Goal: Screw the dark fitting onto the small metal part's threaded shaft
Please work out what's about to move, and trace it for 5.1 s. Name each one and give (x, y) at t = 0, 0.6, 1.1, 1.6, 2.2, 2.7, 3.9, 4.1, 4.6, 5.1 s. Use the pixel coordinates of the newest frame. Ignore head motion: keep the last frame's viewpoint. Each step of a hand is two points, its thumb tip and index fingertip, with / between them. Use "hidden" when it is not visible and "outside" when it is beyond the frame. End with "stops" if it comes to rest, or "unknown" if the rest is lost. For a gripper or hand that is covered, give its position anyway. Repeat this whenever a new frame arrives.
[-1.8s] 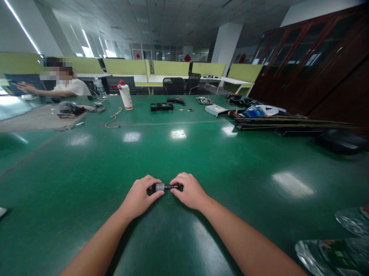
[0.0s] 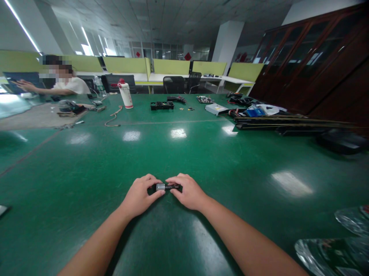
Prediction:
right hand: (172, 190)/(166, 182) (170, 191)/(166, 187) (170, 192)/(167, 188) (171, 192)/(169, 188) (172, 191)/(172, 189) (176, 186)/(176, 184) (173, 188)/(167, 179) (172, 189)/(167, 180) (170, 190)/(167, 186) (169, 192)/(167, 188)

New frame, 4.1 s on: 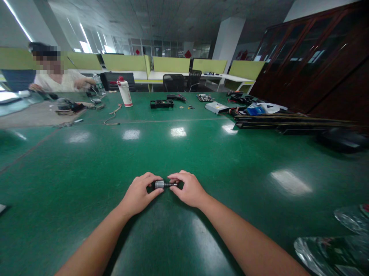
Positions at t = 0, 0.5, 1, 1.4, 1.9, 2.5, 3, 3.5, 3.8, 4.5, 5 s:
right hand: (172, 187)/(167, 179) (170, 189)/(167, 185) (169, 191)/(167, 187) (170, 190)/(168, 187) (170, 191)/(169, 187) (171, 190)/(171, 187) (172, 190)/(173, 187) (178, 185)/(177, 183) (179, 184)/(178, 182) (172, 188)/(169, 183) (173, 188)/(169, 185)

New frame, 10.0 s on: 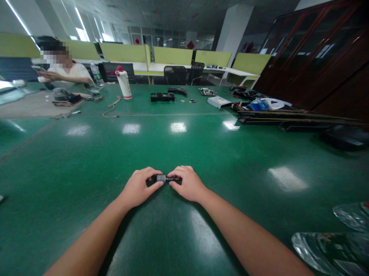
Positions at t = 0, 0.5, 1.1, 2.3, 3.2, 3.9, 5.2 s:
right hand: (171, 183)/(168, 179) (171, 183)/(168, 179) (175, 181)/(172, 178) (170, 183)/(169, 180) (169, 185)/(169, 181) (175, 180)/(176, 178) (170, 181)/(166, 178)

